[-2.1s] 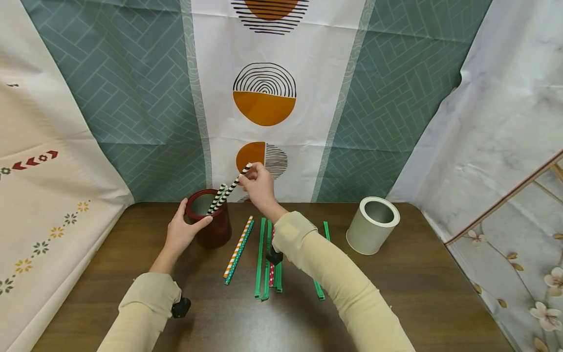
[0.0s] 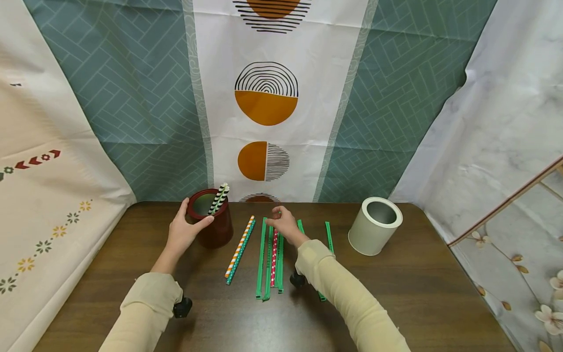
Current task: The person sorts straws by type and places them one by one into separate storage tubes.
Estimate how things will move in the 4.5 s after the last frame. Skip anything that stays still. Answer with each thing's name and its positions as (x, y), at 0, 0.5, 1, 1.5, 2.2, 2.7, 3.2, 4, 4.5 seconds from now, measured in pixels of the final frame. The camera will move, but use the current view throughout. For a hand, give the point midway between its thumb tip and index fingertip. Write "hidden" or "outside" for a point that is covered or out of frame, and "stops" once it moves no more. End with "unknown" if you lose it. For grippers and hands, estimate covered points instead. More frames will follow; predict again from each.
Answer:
red straw with white dots: (274, 254) (274, 254) (272, 257) (269, 257) (271, 259) (273, 259) (272, 245) (257, 207) (249, 189)
right hand: (266, 215) (267, 222) (266, 228) (266, 232) (265, 239) (265, 240) (267, 225) (262, 189) (257, 174)

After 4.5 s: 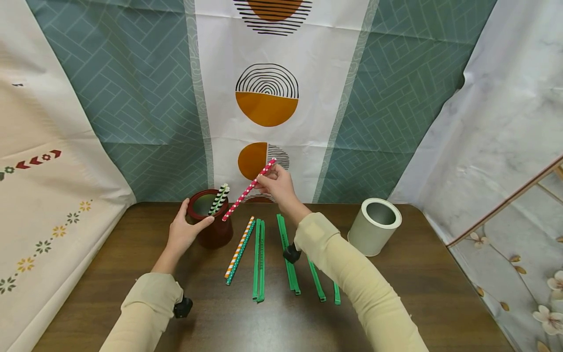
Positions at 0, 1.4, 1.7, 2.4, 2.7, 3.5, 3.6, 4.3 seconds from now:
red straw with white dots: (249, 190) (230, 196) (222, 203) stops
right hand: (257, 175) (230, 193) (226, 199) (235, 212) (238, 221) (237, 241) (239, 241) (242, 245)

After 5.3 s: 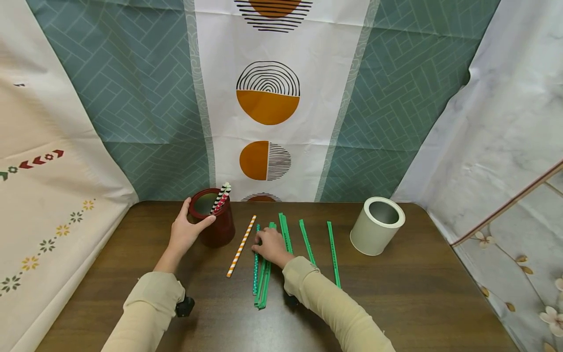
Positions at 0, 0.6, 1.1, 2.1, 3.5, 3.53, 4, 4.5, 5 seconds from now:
teal dotted straw: (257, 260) (260, 256) (265, 255) (264, 243) (250, 180) (249, 180) (239, 184) (233, 191) (229, 197)
right hand: (251, 247) (256, 242) (258, 240) (259, 225) (254, 171) (253, 171) (241, 177) (231, 188) (225, 197)

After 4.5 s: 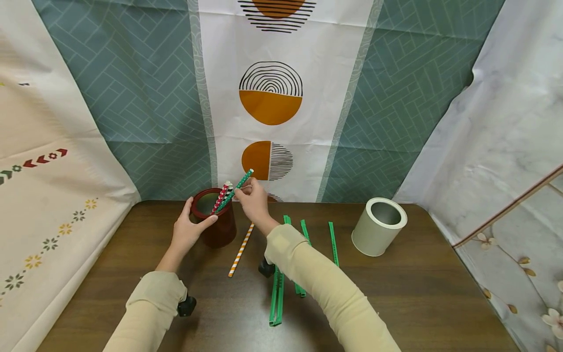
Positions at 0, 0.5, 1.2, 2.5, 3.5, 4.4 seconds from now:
teal dotted straw: (235, 191) (231, 196) (225, 200) stops
orange and white striped straw: (243, 246) (243, 246) (243, 246) (247, 249) (253, 261) (259, 261)
right hand: (234, 188) (227, 196) (237, 211) (237, 238) (248, 242) (248, 246)

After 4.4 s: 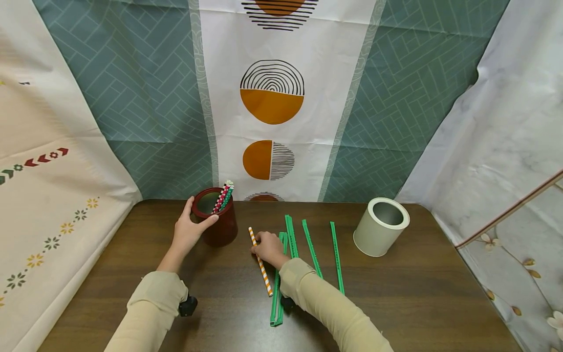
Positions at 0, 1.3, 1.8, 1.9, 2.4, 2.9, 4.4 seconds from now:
orange and white striped straw: (260, 261) (254, 222) (255, 186) (254, 181) (244, 180) (239, 187) (223, 202)
right hand: (250, 246) (257, 205) (260, 173) (259, 170) (250, 168) (242, 180) (245, 205)

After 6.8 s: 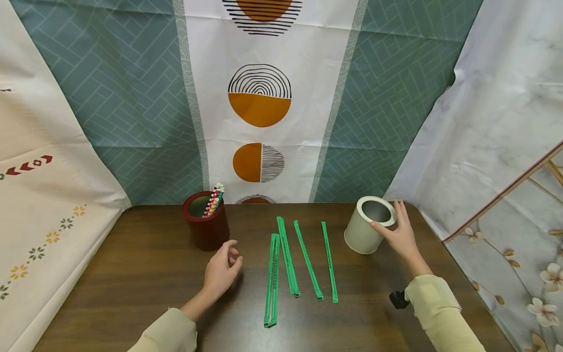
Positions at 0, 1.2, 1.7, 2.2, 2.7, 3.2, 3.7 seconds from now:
left hand: (236, 251) (261, 246) (268, 245) (271, 251) (271, 250) (270, 252) (270, 248)

